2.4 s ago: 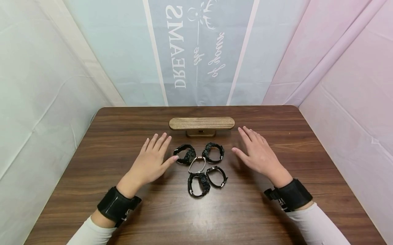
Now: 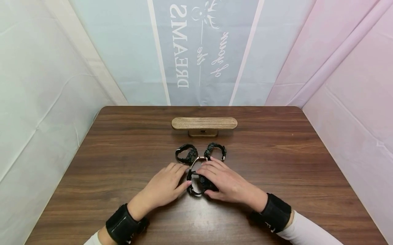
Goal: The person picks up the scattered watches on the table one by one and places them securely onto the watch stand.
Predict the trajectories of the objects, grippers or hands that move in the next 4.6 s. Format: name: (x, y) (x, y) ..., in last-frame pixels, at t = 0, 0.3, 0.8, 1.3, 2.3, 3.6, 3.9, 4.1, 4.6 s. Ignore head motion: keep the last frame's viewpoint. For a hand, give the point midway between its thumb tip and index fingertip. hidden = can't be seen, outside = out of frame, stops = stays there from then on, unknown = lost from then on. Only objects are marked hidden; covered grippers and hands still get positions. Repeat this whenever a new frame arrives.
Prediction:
chunky black sports watch: (199, 183) (198, 180) (197, 177) (197, 172) (202, 170) (212, 158) (215, 156) (218, 154) (225, 150)
left hand: (192, 176) (192, 172) (192, 172) (192, 170) (197, 167) (185, 137) (183, 134) (182, 130) (180, 125)
right hand: (203, 184) (202, 181) (202, 179) (203, 174) (203, 174) (214, 162) (217, 160) (220, 157) (228, 152)

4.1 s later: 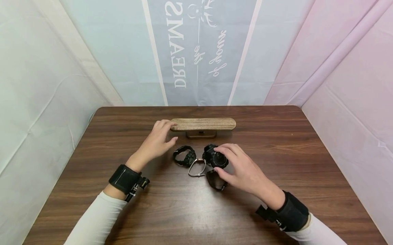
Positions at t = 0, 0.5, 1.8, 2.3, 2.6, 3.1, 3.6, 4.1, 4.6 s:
chunky black sports watch: (216, 157) (223, 152) (244, 138) (248, 132) (247, 130) (242, 125) (239, 124) (236, 124) (234, 123)
right hand: (218, 160) (226, 154) (246, 137) (251, 132) (250, 129) (244, 124) (241, 122) (238, 122) (235, 121)

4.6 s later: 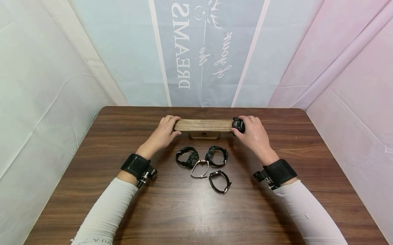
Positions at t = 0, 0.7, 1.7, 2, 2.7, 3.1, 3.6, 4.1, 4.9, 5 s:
chunky black sports watch: (238, 125) (234, 125) (229, 125) (226, 125) (222, 125) (220, 125) (217, 125) (215, 125) (212, 125) (212, 125)
right hand: (240, 123) (235, 123) (230, 123) (227, 123) (222, 123) (220, 123) (218, 123) (216, 123) (213, 124) (212, 124)

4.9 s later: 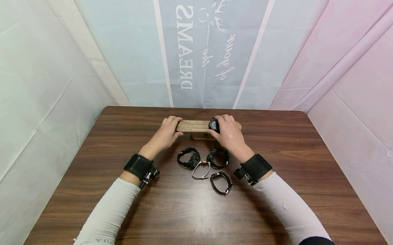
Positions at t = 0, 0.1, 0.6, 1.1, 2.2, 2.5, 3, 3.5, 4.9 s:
right hand: (215, 124) (214, 124) (212, 125) (213, 124) (210, 144) (209, 154) (207, 170) (205, 177) (208, 179)

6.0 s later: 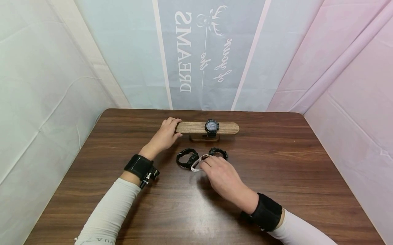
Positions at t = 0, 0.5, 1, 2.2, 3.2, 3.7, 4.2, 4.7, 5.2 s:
slim white watch: (200, 163) (200, 160) (200, 156) (202, 155) (200, 154) (199, 157) (196, 160) (195, 159) (192, 154)

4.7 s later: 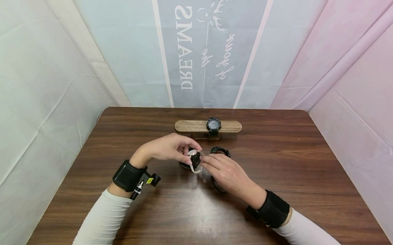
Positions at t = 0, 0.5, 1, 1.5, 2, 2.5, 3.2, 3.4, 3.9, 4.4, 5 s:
slim white watch: (196, 160) (193, 154) (187, 146) (180, 143) (174, 141) (169, 138) (166, 132) (167, 131) (171, 129) (173, 128) (174, 128)
left hand: (198, 158) (196, 154) (191, 146) (185, 142) (179, 139) (174, 137) (170, 130) (171, 128) (175, 127) (178, 127) (180, 127)
right hand: (208, 165) (208, 163) (225, 141) (235, 132) (238, 129) stops

